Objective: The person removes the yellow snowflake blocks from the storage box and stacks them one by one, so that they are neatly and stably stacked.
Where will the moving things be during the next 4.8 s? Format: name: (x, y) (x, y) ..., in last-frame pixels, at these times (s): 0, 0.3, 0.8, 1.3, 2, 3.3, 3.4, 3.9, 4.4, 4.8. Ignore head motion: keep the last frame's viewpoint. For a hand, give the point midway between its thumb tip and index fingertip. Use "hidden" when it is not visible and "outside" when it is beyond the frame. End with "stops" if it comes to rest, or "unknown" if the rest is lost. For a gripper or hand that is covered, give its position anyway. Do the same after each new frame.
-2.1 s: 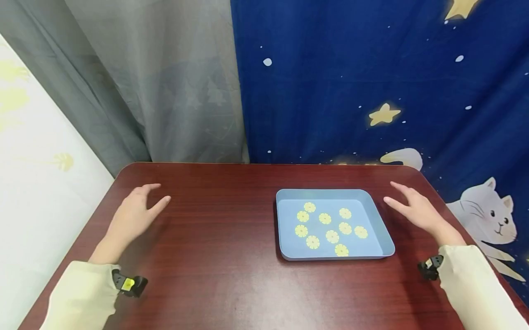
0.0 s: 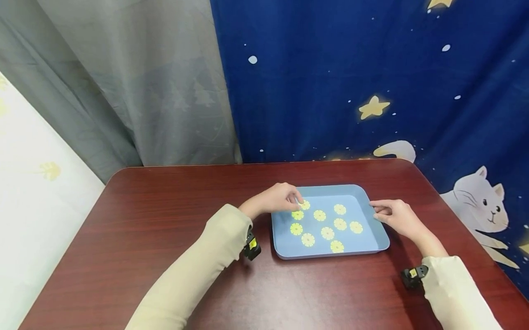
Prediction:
yellow snowflake block: (296, 229) (296, 229) (296, 229) (297, 229) (298, 230) (295, 226) (295, 225) (290, 218) (280, 213) (265, 215)
left hand: (296, 207) (300, 214) (296, 226) (292, 228) (292, 230) (291, 222) (291, 220) (287, 212) (275, 209) (260, 210)

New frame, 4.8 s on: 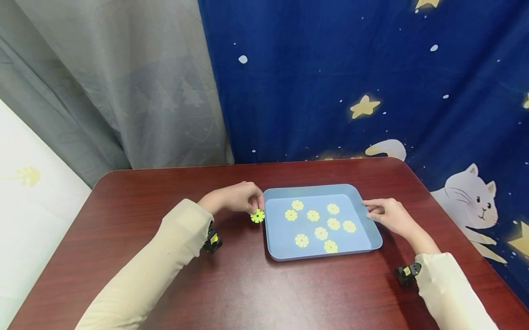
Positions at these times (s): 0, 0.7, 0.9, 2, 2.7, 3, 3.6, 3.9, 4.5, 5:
yellow snowflake block: (257, 216) (241, 223) (238, 225) (235, 229) stops
left hand: (252, 211) (235, 219) (232, 221) (227, 225) (241, 216) (251, 213) (275, 212) (283, 214) (296, 227) (298, 235)

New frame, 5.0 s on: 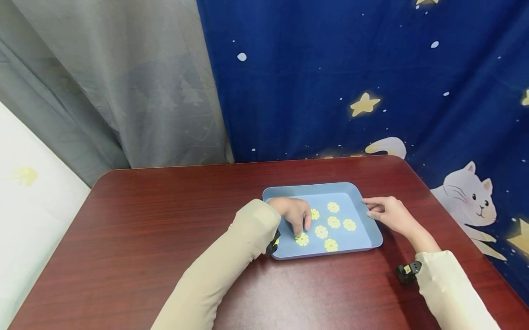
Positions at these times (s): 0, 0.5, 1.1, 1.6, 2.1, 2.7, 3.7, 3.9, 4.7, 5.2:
yellow snowflake block: (303, 239) (303, 239) (303, 239) (304, 238) (302, 236) (300, 232) (292, 224) (286, 224) (267, 221) (254, 221)
left hand: (298, 234) (297, 238) (296, 239) (297, 237) (296, 234) (297, 228) (287, 218) (282, 219) (261, 215) (248, 214)

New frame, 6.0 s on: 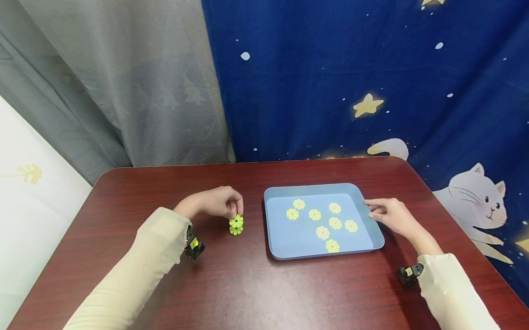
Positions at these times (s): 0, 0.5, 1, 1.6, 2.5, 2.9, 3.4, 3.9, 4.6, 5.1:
left hand: (229, 215) (226, 219) (227, 222) (228, 223) (229, 224) (233, 219) (255, 213) (275, 206) (295, 203) (290, 206)

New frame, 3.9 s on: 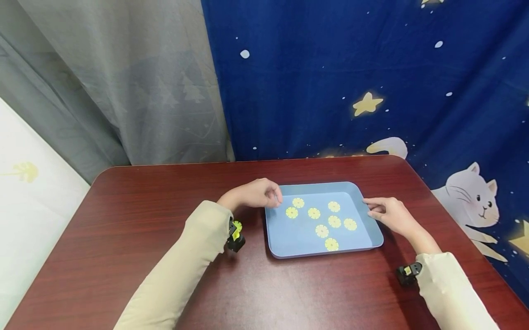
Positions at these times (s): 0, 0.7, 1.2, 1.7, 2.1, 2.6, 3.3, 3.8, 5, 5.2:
left hand: (274, 205) (295, 202) (289, 205) (288, 208) (288, 212) (287, 214) (287, 214) (286, 212) (281, 202) (279, 201)

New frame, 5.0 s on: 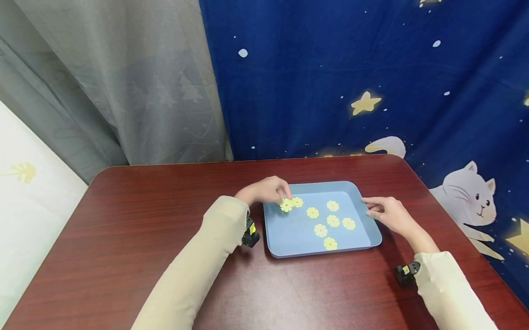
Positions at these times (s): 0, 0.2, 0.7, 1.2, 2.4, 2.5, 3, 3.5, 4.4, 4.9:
yellow snowflake block: (286, 205) (283, 204) (272, 203) (258, 205) (232, 220) (231, 221) (233, 223) stops
left hand: (280, 201) (278, 200) (266, 198) (251, 200) (224, 215) (223, 216) (223, 219) (224, 221) (227, 220) (240, 209)

